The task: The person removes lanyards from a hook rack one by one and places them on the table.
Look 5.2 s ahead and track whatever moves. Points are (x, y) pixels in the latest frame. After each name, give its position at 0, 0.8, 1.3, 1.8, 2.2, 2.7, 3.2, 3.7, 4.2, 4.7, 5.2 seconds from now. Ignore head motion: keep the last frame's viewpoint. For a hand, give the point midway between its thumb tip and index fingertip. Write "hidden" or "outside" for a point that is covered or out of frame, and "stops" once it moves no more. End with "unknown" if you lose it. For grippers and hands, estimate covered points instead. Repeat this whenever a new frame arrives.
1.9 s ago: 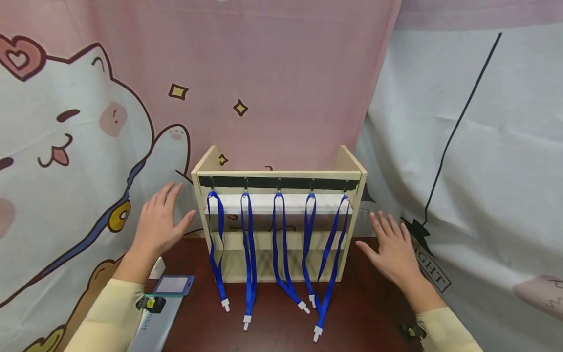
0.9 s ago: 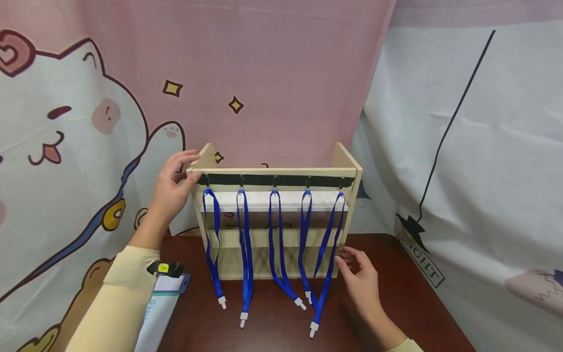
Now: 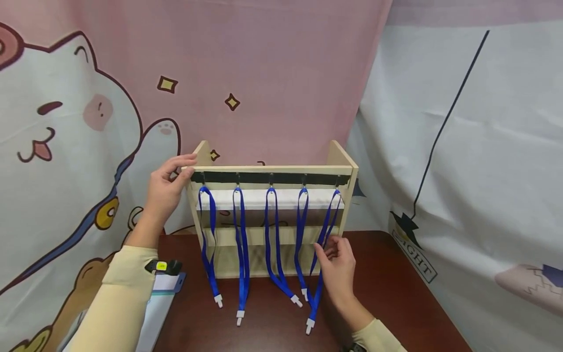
blue lanyard with white clip: (327, 240) (322, 238) (330, 229) (339, 214) (346, 201) (352, 202) (373, 200) (367, 203) (360, 203) (358, 204) (359, 216)
right hand: (327, 243) (324, 244) (333, 236) (342, 218) (357, 202) (370, 186) (388, 181) (380, 186) (376, 186) (372, 187) (373, 203)

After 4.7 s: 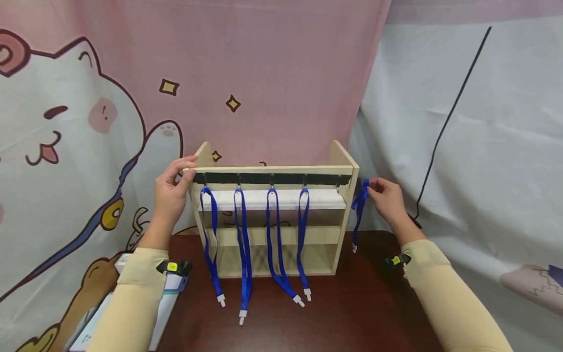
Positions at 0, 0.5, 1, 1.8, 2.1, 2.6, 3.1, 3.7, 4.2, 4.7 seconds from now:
blue lanyard with white clip: (360, 203) (359, 214) (359, 228) (355, 235) (356, 238) (355, 239) (356, 241) (354, 244) (361, 249) (361, 249)
right hand: (374, 187) (376, 202) (372, 220) (371, 232) (373, 236) (371, 241) (373, 241) (375, 243) (373, 240) (356, 234)

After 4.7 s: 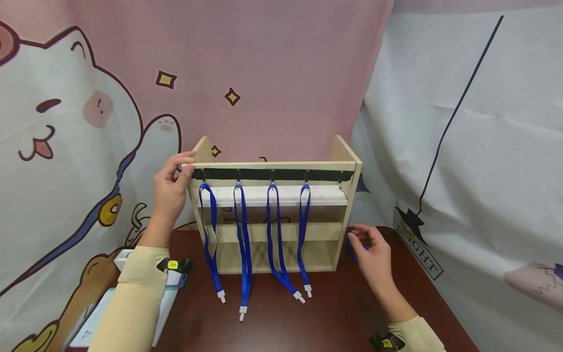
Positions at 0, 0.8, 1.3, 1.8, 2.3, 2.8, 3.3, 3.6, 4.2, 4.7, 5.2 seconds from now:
blue lanyard with white clip: (301, 238) (301, 238) (301, 238) (300, 231) (300, 224) (298, 235) (312, 234) (328, 229) (361, 229) (390, 225) (405, 228)
right hand: (358, 232) (313, 223) (306, 222) (306, 224) (306, 221) (310, 215) (324, 209) (341, 203) (376, 200) (410, 198) (425, 200)

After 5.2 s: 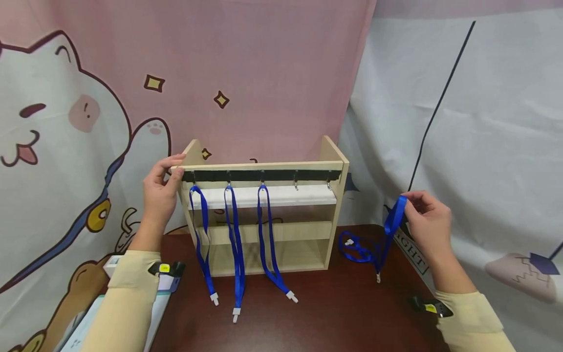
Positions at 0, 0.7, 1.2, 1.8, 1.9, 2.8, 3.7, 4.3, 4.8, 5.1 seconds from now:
blue lanyard with white clip: (392, 225) (396, 241) (400, 254) (397, 272) (396, 273) (381, 279) (376, 284) (377, 284) (370, 283) (370, 283)
right hand: (410, 197) (414, 219) (420, 235) (414, 252) (414, 254) (392, 260) (380, 269) (379, 268) (369, 253) (342, 238)

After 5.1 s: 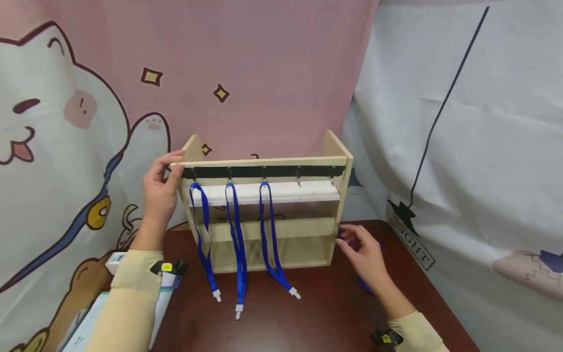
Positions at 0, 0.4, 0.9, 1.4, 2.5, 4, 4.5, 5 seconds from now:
blue lanyard with white clip: (268, 240) (268, 240) (268, 240) (263, 232) (263, 222) (295, 225) (321, 229) (336, 233)
right hand: (345, 235) (306, 232) (276, 229) (265, 230) (267, 224) (299, 211) (326, 219) (341, 225)

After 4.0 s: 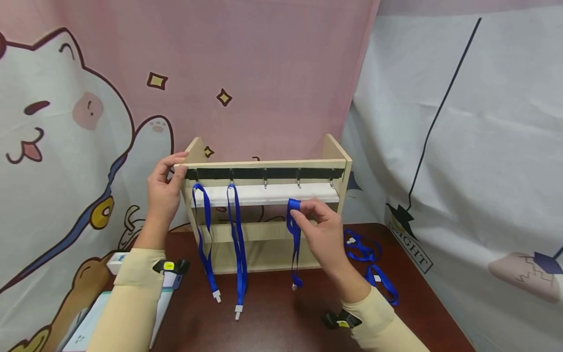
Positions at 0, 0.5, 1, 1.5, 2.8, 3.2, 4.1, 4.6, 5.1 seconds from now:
blue lanyard with white clip: (295, 225) (320, 229) (334, 233) (342, 231) (326, 263) (331, 276) (335, 287) (332, 290) (331, 294)
right hand: (299, 211) (325, 220) (339, 226) (350, 222) (331, 254) (339, 263) (346, 282) stops

